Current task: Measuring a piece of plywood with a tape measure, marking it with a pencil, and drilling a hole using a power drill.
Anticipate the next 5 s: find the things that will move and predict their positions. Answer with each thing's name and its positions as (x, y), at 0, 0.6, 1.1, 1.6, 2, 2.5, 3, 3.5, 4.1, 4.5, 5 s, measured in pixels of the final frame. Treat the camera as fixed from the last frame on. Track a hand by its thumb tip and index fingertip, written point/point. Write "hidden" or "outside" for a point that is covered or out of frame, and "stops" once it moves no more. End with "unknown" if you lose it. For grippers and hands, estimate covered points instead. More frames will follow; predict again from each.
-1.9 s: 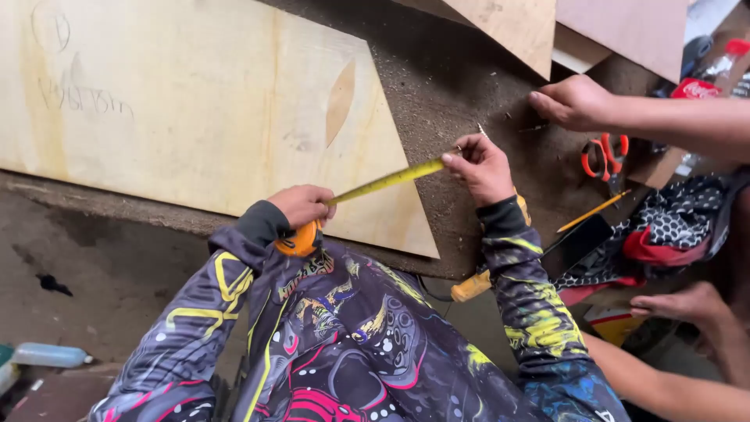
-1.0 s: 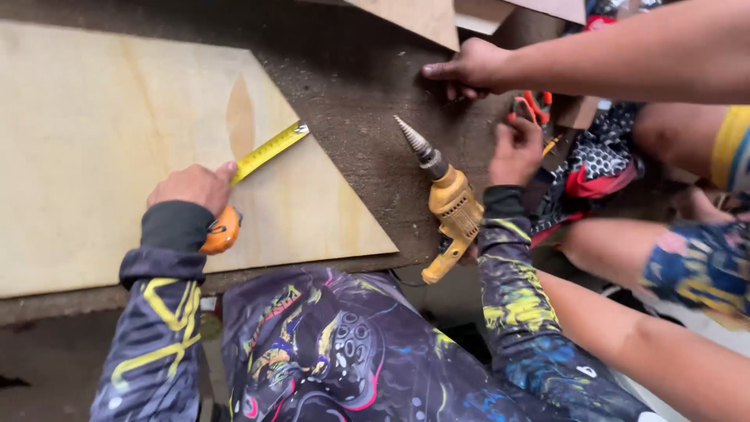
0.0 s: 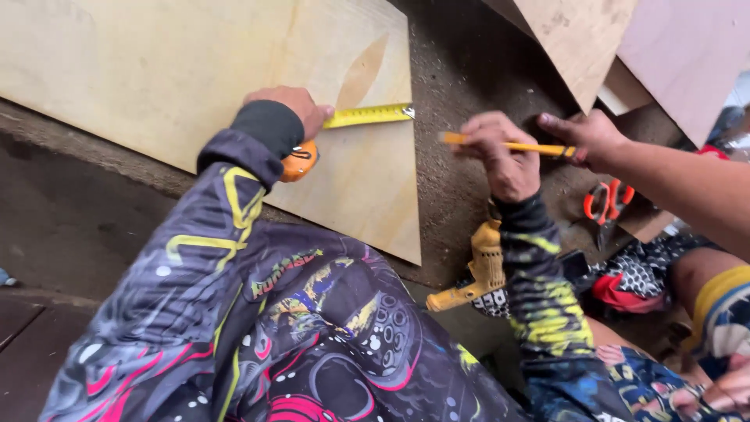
orange tape measure: (299, 161) (302, 162) (301, 164) (302, 164) (285, 215) (333, 280) (340, 281) (341, 280) (341, 281) stops
yellow pencil: (511, 145) (463, 90) (464, 90) (465, 92) (510, 116) (466, 218) (465, 231) (461, 233) stops
left hand: (330, 109)/(300, 115) (331, 109)/(301, 126) (331, 109)/(300, 129) (333, 108)/(300, 128) (340, 175)/(321, 199) (364, 235)/(352, 245) (363, 236)/(347, 245) (360, 239)/(345, 247) (359, 243)/(348, 251) stops
right hand: (561, 112)/(566, 152) (410, 99)/(417, 97) (413, 97)/(419, 97) (414, 95)/(420, 96) (461, 112)/(469, 111) (425, 219)/(429, 211) (421, 231)/(426, 226) stops

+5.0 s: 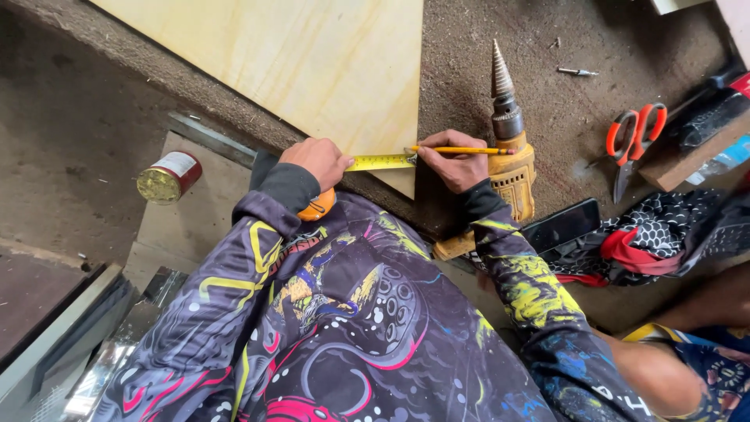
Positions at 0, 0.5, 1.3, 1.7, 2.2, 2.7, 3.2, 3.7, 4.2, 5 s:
orange tape measure: (318, 205) (316, 203) (309, 200) (336, 152) (459, 91) (452, 93) (482, 76) (494, 73) stops
yellow pencil: (463, 150) (495, 141) (558, 128) stops
yellow power drill: (512, 175) (512, 175) (512, 175) (507, 184) (528, 183) (560, 240) (471, 263) (467, 250) (454, 242) (402, 207)
left hand: (348, 160)/(338, 172) (349, 160)/(339, 169) (347, 159)/(339, 180) (359, 76)/(353, 96) (472, 47)/(462, 11) (414, 99)/(429, 44) (447, 67)/(462, 23) (408, 164)/(399, 81) (405, 156)/(398, 83) (380, 133)/(398, 86)
right hand: (418, 148)/(420, 143) (445, 130)/(449, 133) (546, 173)/(575, 172) (476, 207)/(505, 199) (523, 246)/(498, 210) (538, 330)/(580, 279) (512, 361)/(533, 280) (513, 355)/(528, 263) (511, 349)/(519, 256) (476, 333)/(471, 233)

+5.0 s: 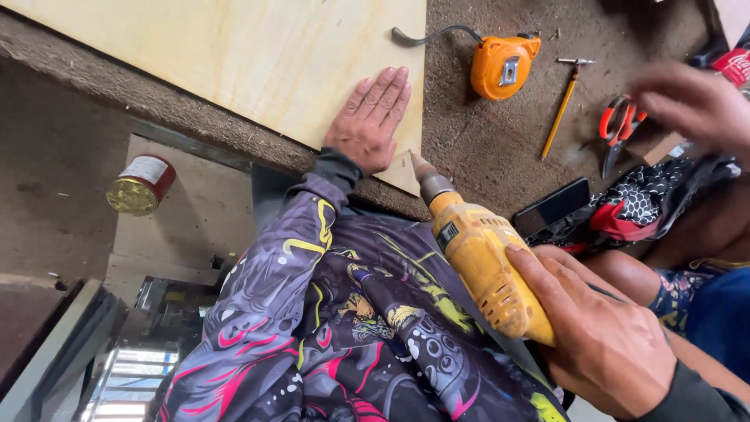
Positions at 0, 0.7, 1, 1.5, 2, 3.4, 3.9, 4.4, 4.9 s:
yellow power drill: (483, 258) (481, 266) (480, 268) (485, 261) (485, 257) (482, 250) (497, 254) (627, 268) (661, 126)
left hand: (390, 135)/(409, 86) (391, 134)/(407, 83) (390, 130)/(408, 80) (496, 291)/(532, 216) (494, 295)/(532, 210) (498, 290)/(528, 207) (460, 257)/(486, 171) (402, 188)/(394, 120) outside
right hand: (526, 341)/(515, 249) (529, 357)/(515, 253) (534, 349)/(514, 250) (524, 336)/(529, 252) (485, 346)/(520, 249) (504, 333)/(512, 237) (558, 340)/(531, 233) (653, 366)/(694, 260) (690, 193)/outside

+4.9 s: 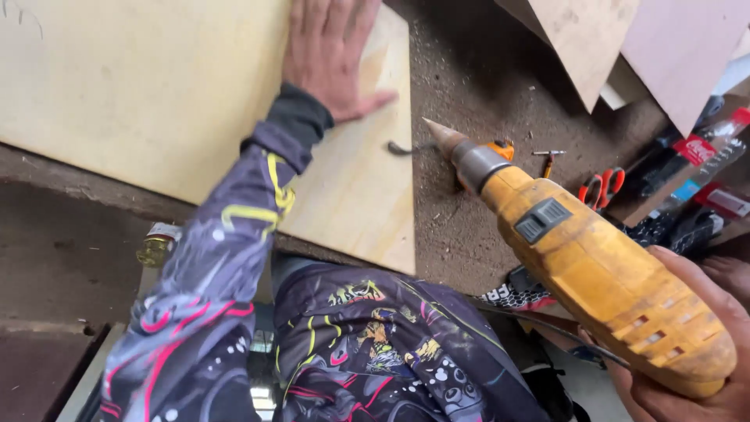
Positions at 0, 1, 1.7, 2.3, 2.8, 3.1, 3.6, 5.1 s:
yellow power drill: (592, 270) (512, 227) (478, 223) (475, 214) (475, 218) (472, 211) (468, 206) (640, 269)
left hand: (394, 94)/outside (394, 118)/(358, 47) (386, 117)/(357, 45) (357, 108)/(357, 43) (352, 97)/(355, 41) (349, 97)/(356, 43) (343, 84)/(355, 41) (360, 98)/(370, 42)
right hand: (604, 341)/(666, 247) (549, 301)/(564, 202) (525, 277)/(529, 197) (513, 273)/(518, 189) (520, 266)/(517, 194) (507, 265)/(514, 189) (499, 254)/(507, 183) (717, 366)/(678, 305)

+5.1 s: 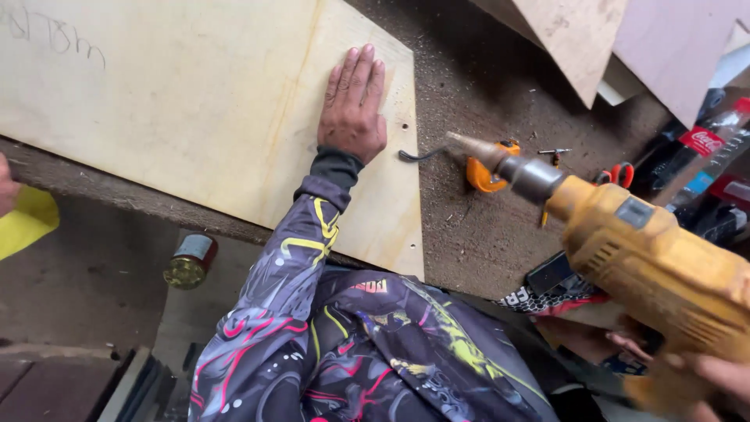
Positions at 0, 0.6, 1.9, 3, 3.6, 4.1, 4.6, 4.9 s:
yellow power drill: (650, 256) (514, 208) (497, 215) stops
pale plywood panel with handwriting: (199, 105) (199, 105) (69, 50) hidden outside outside outside outside
stained plywood panel: (577, 38) (577, 38) (577, 38) (577, 38) (577, 38) (577, 38) (577, 38) outside
left hand: (371, 112)/(378, 61) (381, 134)/(376, 87) (106, 126)/(44, 63) unknown
right hand: (737, 345)/(692, 288) (501, 263)/(488, 224) (411, 155)/(417, 161) outside outside outside outside outside

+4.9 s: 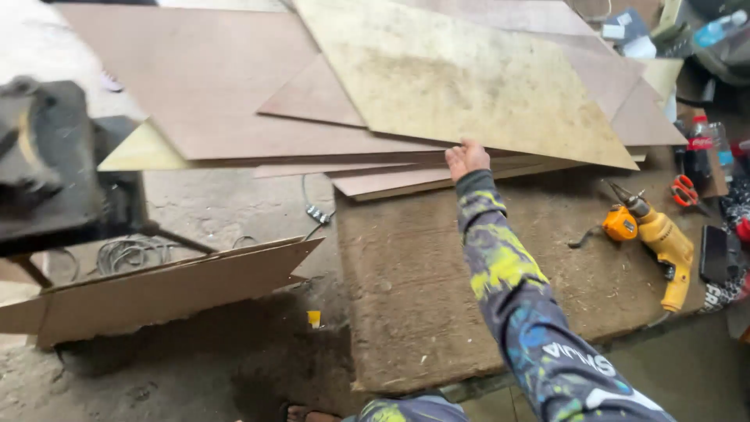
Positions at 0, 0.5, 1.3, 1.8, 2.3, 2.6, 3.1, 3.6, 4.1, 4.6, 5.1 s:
stained plywood panel: (457, 82) (447, 72) (470, 52) (387, 223) (400, 259) (416, 261) (442, 259) (459, 276) (582, 386) (445, 299) (457, 292)
left hand: (247, 394)/(244, 386) (292, 338)/(289, 328) (401, 75)/(372, 91) (324, 311)/(313, 300) (337, 334)/(325, 338) (354, 341)/(325, 337) (509, 232)/(497, 194) (436, 357)/(455, 316) (531, 316)/(484, 339) (427, 227)/(412, 228) (420, 247)/(409, 233)
right hand: (459, 137)/(460, 145) (495, 114)/(493, 135) (504, 86)/(503, 97) (544, 257)/(540, 249) (533, 303)/(533, 316) (569, 305)/(572, 310) (605, 245)/(622, 220) (607, 286)/(599, 273) outside (603, 280)/(602, 266) (605, 259)/(614, 240)

